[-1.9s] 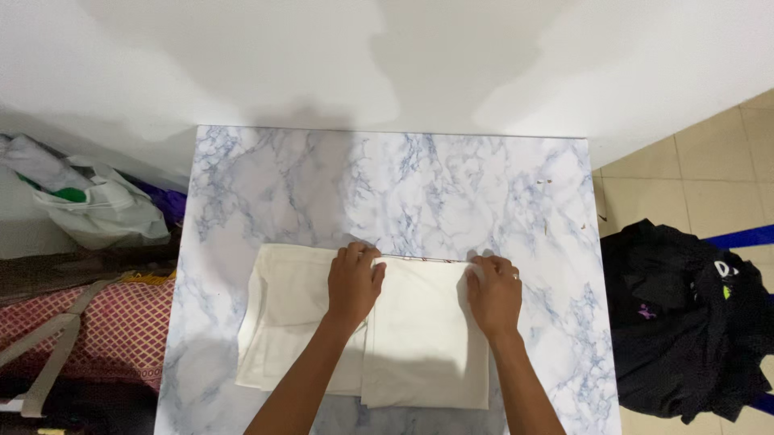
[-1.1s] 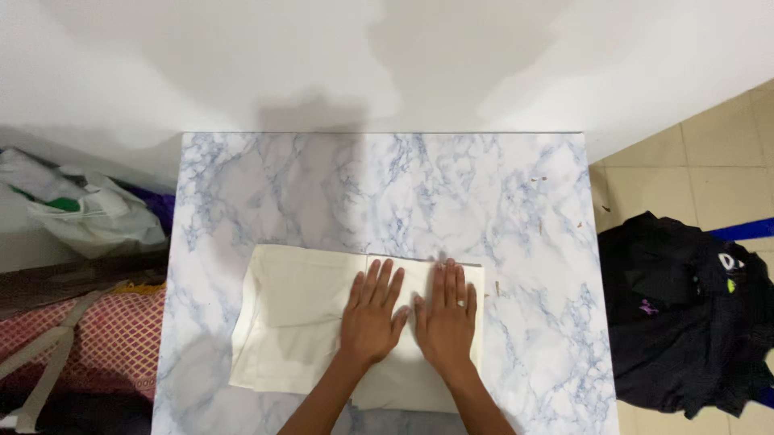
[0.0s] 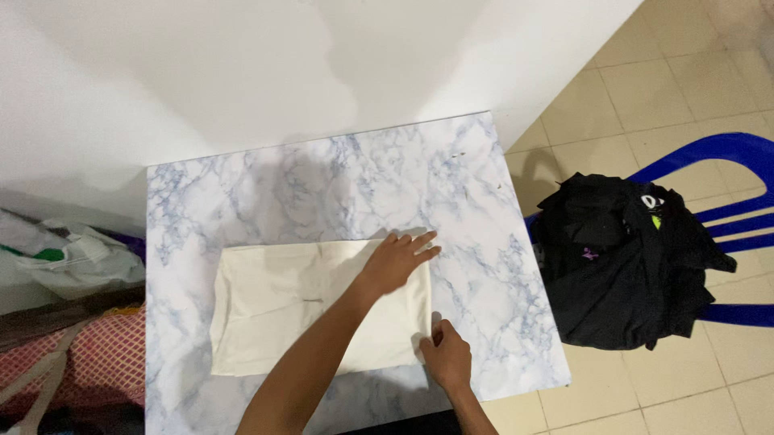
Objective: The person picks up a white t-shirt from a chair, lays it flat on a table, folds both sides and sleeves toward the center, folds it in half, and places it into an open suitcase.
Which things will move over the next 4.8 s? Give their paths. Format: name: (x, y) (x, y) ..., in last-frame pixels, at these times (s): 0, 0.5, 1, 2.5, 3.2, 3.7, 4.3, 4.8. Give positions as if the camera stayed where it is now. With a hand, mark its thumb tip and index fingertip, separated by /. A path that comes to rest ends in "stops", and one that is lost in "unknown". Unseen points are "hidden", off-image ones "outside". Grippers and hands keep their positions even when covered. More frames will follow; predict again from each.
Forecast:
white printed t-shirt: (324, 307) (361, 303) (334, 315) (305, 303) (305, 303) (305, 303) (335, 338) (319, 314)
left hand: (402, 260)/(435, 244) (427, 233)/(434, 233) (359, 234)/(370, 230) (292, 288)/(283, 258) (285, 338)/(265, 304) (289, 343)/(268, 307) (325, 397)/(296, 362) (288, 310)/(265, 286)
right hand: (424, 342)/(432, 343) (460, 321)/(461, 313) (384, 348)/(393, 323) (313, 256)/(331, 224) (327, 316)/(339, 283) (331, 322)/(340, 287) (358, 328)/(355, 290) (309, 287)/(320, 252)

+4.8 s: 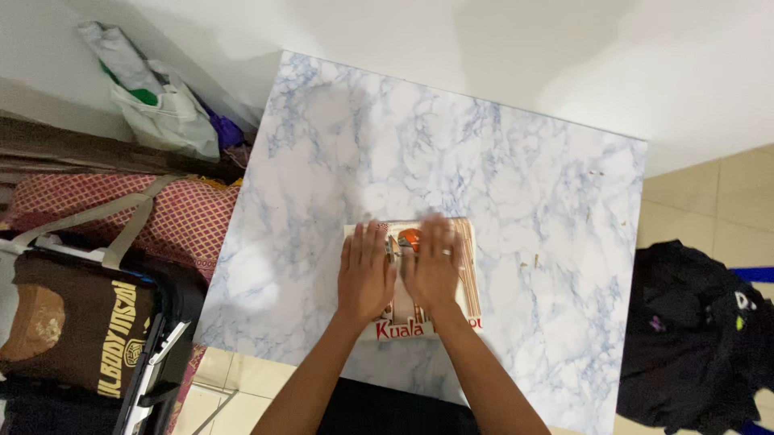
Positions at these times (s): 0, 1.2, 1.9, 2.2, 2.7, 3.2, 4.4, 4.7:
left hand: (387, 262)/(375, 231) (409, 308)/(392, 269) (411, 316)/(399, 274) (396, 284)/(385, 247) (402, 271)/(391, 233) (401, 259)/(399, 222) (364, 243)/(371, 216) (366, 220)/(372, 209)
right hand: (407, 248)/(429, 219) (428, 289)/(450, 257) (444, 298)/(469, 270) (411, 288)/(435, 258) (435, 259)/(460, 236) (438, 243)/(455, 216) (458, 259)/(468, 217) (462, 230)/(468, 222)

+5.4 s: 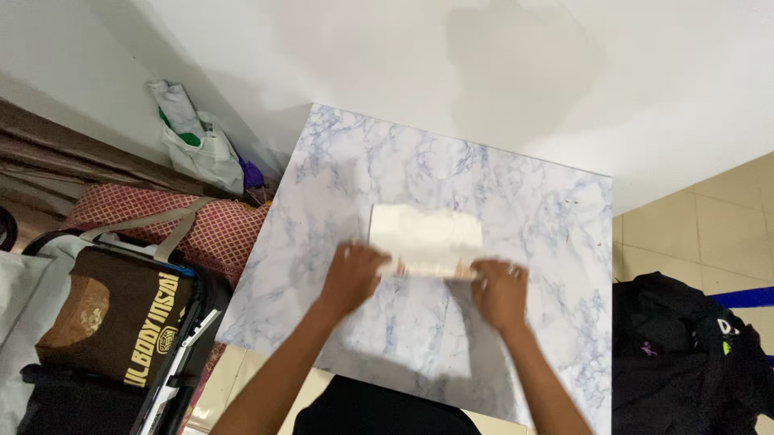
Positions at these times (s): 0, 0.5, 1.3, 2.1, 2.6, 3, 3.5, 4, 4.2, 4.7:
white printed t-shirt: (426, 244) (416, 287) (414, 292) (414, 292) (414, 292) (414, 292) (414, 292) (418, 297) (420, 298) (420, 307)
left hand: (376, 277)/(388, 259) (369, 326)/(380, 305) (406, 303)/(396, 263) (396, 341)/(380, 297) (391, 311)/(386, 265) (397, 284)/(391, 246) (408, 316)/(404, 278) (380, 307)/(351, 275) (384, 291)/(356, 274) (384, 308)/(381, 268)
right hand: (478, 283)/(474, 268) (441, 332)/(451, 324) (418, 280)/(444, 255) (432, 319)/(463, 292) (434, 298)/(461, 271) (438, 278)/(461, 250) (433, 300)/(456, 272) (452, 312)/(489, 290) (456, 311)/(490, 287) (466, 307)/(476, 291)

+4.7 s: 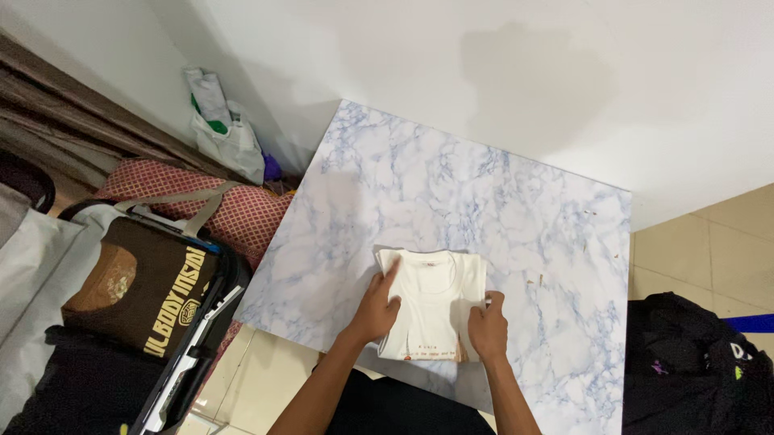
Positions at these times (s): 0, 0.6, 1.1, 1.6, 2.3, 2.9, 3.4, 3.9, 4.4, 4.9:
white printed t-shirt: (431, 304) (403, 308) (344, 297) (210, 313) (122, 316) (128, 306) (121, 302) stops
left hand: (395, 302)/(395, 262) (370, 330)/(353, 283) (318, 332)/(284, 288) (184, 377)/(117, 333) (114, 372)/(41, 348) (126, 363)/(56, 337) (118, 310)/(58, 295) (138, 307)/(80, 294) (141, 310)/(81, 298) (129, 305)/(62, 293)
right hand: (476, 310)/(487, 295) (442, 311)/(441, 278) (384, 286)/(373, 251) (269, 271)/(243, 240) (165, 267)/(126, 244) (170, 261)/(140, 235) (133, 279)/(108, 242) (127, 284)/(111, 237) (111, 288)/(87, 241) (125, 281)/(107, 240)

